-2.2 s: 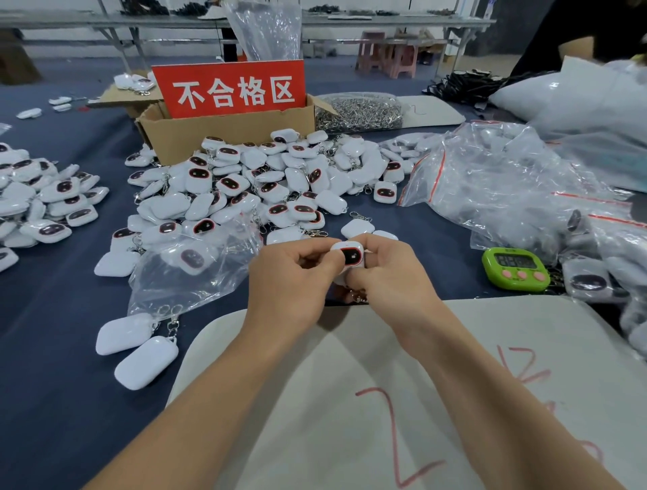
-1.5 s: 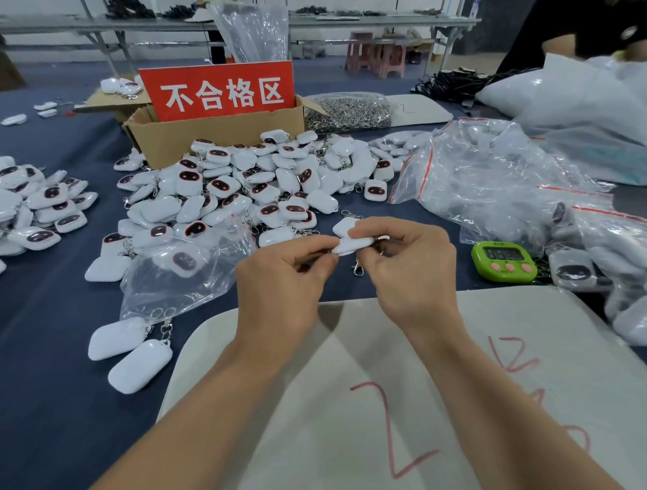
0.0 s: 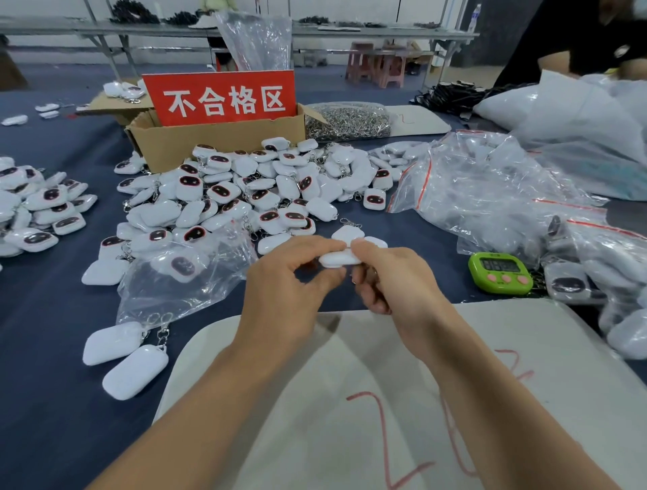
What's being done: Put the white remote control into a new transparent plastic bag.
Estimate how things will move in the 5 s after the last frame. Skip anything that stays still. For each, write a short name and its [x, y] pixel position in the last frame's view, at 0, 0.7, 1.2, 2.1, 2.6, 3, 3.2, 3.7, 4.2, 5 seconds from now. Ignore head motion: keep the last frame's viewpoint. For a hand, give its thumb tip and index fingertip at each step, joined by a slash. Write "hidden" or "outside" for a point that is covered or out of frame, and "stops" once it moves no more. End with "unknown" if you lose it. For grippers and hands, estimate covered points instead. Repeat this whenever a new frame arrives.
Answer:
white keychain remote: [341, 258] [334, 249] [334, 255] [260, 281] [218, 296] [208, 289] stops
white keychain remote: [373, 243] [373, 243] [373, 243] [373, 243] [368, 265] [357, 253] [352, 252] [339, 250] [352, 256] [339, 254]
small clear zip bag: [184, 276] [184, 276] [191, 273] [237, 241] [263, 280] [254, 282] [236, 289] stops
left hand: [337, 270]/[348, 242] [342, 258]/[346, 235] [243, 285]/[232, 206] [259, 219]/[194, 170] [303, 281]/[320, 206] [298, 284]/[316, 223] [362, 284]/[360, 223] [333, 254]/[343, 231] [345, 256]/[362, 243] [329, 240]/[342, 239]
right hand: [350, 248]/[353, 278] [342, 262]/[344, 258] [350, 250]/[350, 261] [395, 254]/[379, 232] [365, 278]/[355, 252] [368, 264]/[353, 240] [353, 267]/[352, 241] [345, 260]/[331, 251] [361, 260]/[352, 265] [345, 265]/[333, 251]

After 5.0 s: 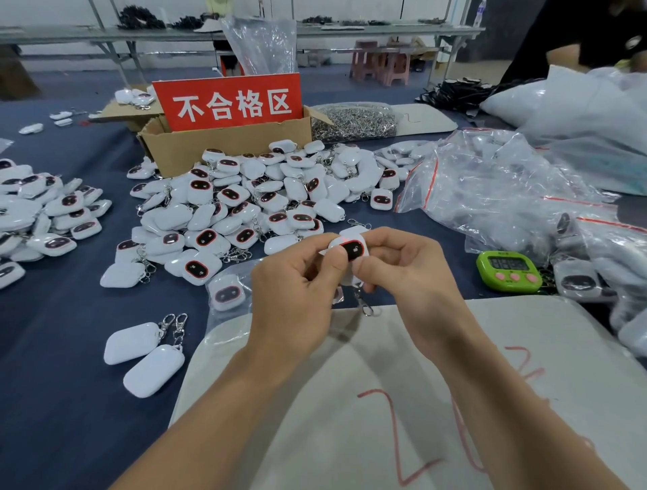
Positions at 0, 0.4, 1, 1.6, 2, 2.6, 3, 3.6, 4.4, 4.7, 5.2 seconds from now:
white keychain remote: [350, 256] [353, 254] [356, 254] [345, 253] [357, 246] [363, 243] [350, 250] [344, 245] [356, 259] [352, 252] [328, 266]
small clear zip bag: [248, 291] [248, 291] [248, 291] [248, 291] [248, 291] [248, 291] [248, 291] [248, 291] [248, 291] [248, 291] [266, 286]
left hand: [338, 242]/[351, 240] [341, 242]/[352, 236] [342, 258]/[343, 238] [351, 249]/[348, 236] [296, 226]/[304, 216] [329, 262]/[313, 236] [343, 253]/[332, 233] [332, 244]/[327, 226] [355, 264]/[349, 228] [335, 246]/[325, 219] [322, 263]/[327, 213]
right hand: [354, 266]/[342, 252] [352, 274]/[345, 258] [361, 255]/[362, 239] [371, 236]/[357, 259] [369, 242]/[376, 265] [375, 247]/[373, 260] [364, 266]/[362, 257] [352, 260]/[355, 247] [368, 237]/[351, 261] [361, 245]/[354, 263] [342, 266]/[338, 288]

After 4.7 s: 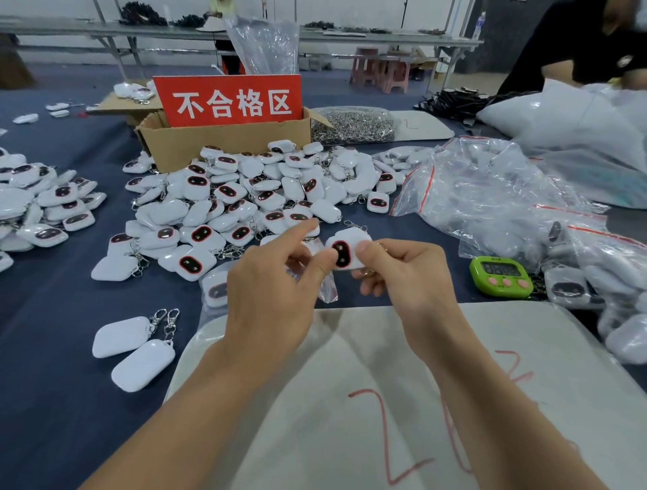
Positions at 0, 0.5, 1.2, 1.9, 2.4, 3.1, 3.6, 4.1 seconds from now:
white keychain remote: [348, 251] [324, 265] hidden hidden hidden [231, 271] [234, 276] [234, 276]
white keychain remote: [352, 235] [352, 235] [352, 235] [352, 235] [352, 235] [371, 248] [354, 263] [353, 264]
small clear zip bag: [263, 283] [261, 282] [264, 278] [317, 290] [279, 209] [260, 278] [244, 285] [244, 285]
left hand: [331, 245]/[322, 218] [318, 262]/[324, 213] [297, 242]/[312, 198] [319, 267]/[309, 284] [263, 197]/[269, 217] [316, 273]/[315, 257] [339, 262]/[348, 246] [343, 263]/[360, 244]
right hand: [357, 245]/[350, 263] [337, 266]/[333, 288] [338, 274]/[310, 247] [348, 243]/[357, 282] [365, 263]/[358, 229] [382, 236]/[365, 247] [354, 262]/[342, 266] [356, 265]/[349, 268]

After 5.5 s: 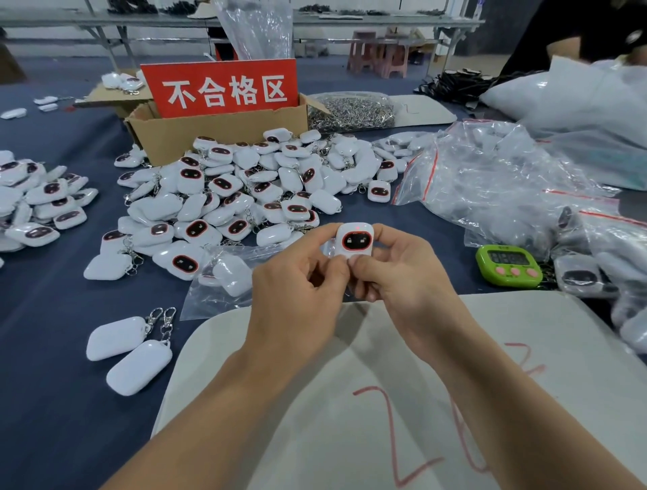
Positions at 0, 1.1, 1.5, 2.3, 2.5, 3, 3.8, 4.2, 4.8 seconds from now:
white keychain remote: [233, 274] [233, 274] [233, 274] [233, 274] [233, 274] [225, 272] [194, 284] [178, 291] [203, 294]
white keychain remote: [354, 245] [362, 262] [353, 258] [367, 245] [364, 249] hidden hidden hidden hidden
white keychain remote: [301, 242] [301, 242] [301, 242] [301, 242] [301, 242] [301, 242] [301, 242] [323, 247] [348, 253]
small clear zip bag: [241, 281] [241, 281] [241, 281] [255, 278] [254, 277] [239, 266] [255, 227] [198, 281] [225, 282]
left hand: [339, 254]/[357, 231] [357, 269]/[363, 223] [358, 256]/[362, 247] [321, 265]/[324, 232] [310, 258]/[328, 232] [303, 240]/[328, 222] [217, 200]/[229, 160] [269, 209]/[286, 177] [304, 270]/[314, 229]
right hand: [346, 265]/[339, 252] [368, 279]/[353, 282] [373, 235]/[361, 270] [382, 238]/[390, 264] [379, 239]/[390, 264] [339, 274]/[304, 268] [355, 229]/[349, 226] [298, 271]/[284, 245] [350, 249]/[346, 254]

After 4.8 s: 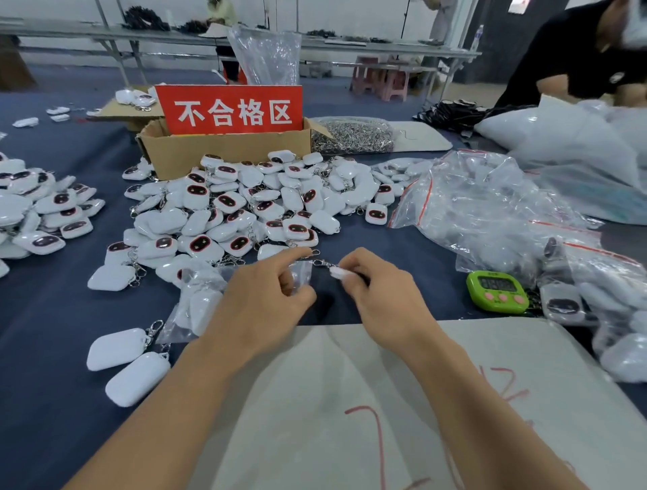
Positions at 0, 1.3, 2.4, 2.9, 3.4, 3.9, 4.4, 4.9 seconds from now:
white keychain remote: [346, 275] [359, 285] [360, 284] [357, 276] [361, 272] [359, 276] [360, 285] [356, 280]
left hand: [302, 288]/[314, 249] [351, 292]/[366, 262] [350, 292]/[368, 267] [351, 283]/[356, 265] [344, 284]/[347, 278] [351, 280]/[346, 253] [359, 284]/[348, 284] [343, 272]/[353, 270]
right hand: [348, 270]/[343, 275] [360, 288]/[360, 296] [354, 281]/[356, 291] [348, 290]/[341, 279] [362, 273]/[364, 262] [363, 279]/[362, 272] [369, 260]/[357, 285] [373, 266]/[364, 287]

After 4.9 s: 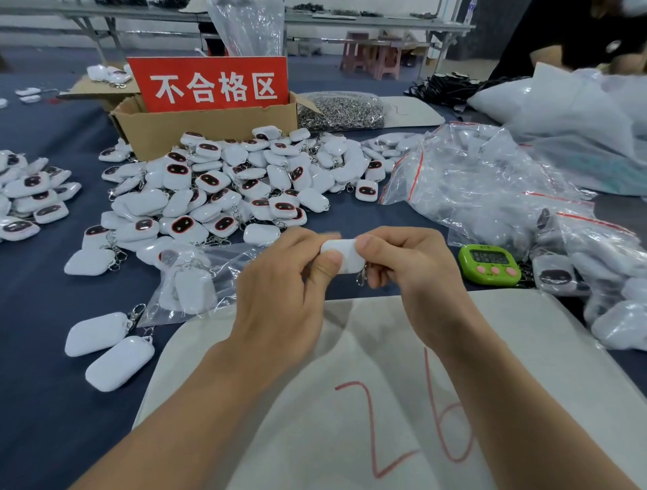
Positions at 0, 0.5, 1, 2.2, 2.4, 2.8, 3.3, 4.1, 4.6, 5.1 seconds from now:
white keychain remote: [195, 290] [195, 290] [195, 290] [217, 282] [209, 286] [194, 294] [214, 289] stops
white keychain remote: [261, 234] [261, 234] [261, 234] [261, 234] [261, 234] [313, 243] [372, 252] [345, 257] [337, 260] [347, 261]
small clear zip bag: [210, 282] [210, 282] [217, 282] [266, 265] [224, 215] [219, 268] [242, 273] [233, 279] stops
left hand: [330, 247]/[341, 245] [338, 244]/[343, 238] [291, 266]/[294, 232] [286, 235]/[297, 197] [184, 191]/[185, 142] [284, 229]/[283, 185] [337, 273]/[341, 257] [327, 243]/[344, 228] [324, 244]/[340, 229] [331, 247]/[343, 231]
right hand: [361, 241]/[353, 263] [353, 237]/[341, 258] [354, 239]/[367, 273] [379, 238]/[362, 231] [338, 253]/[331, 243] [269, 267]/[260, 253] [387, 241]/[375, 253] [354, 250]/[336, 246] [340, 260]/[335, 256] [343, 266]/[344, 259]

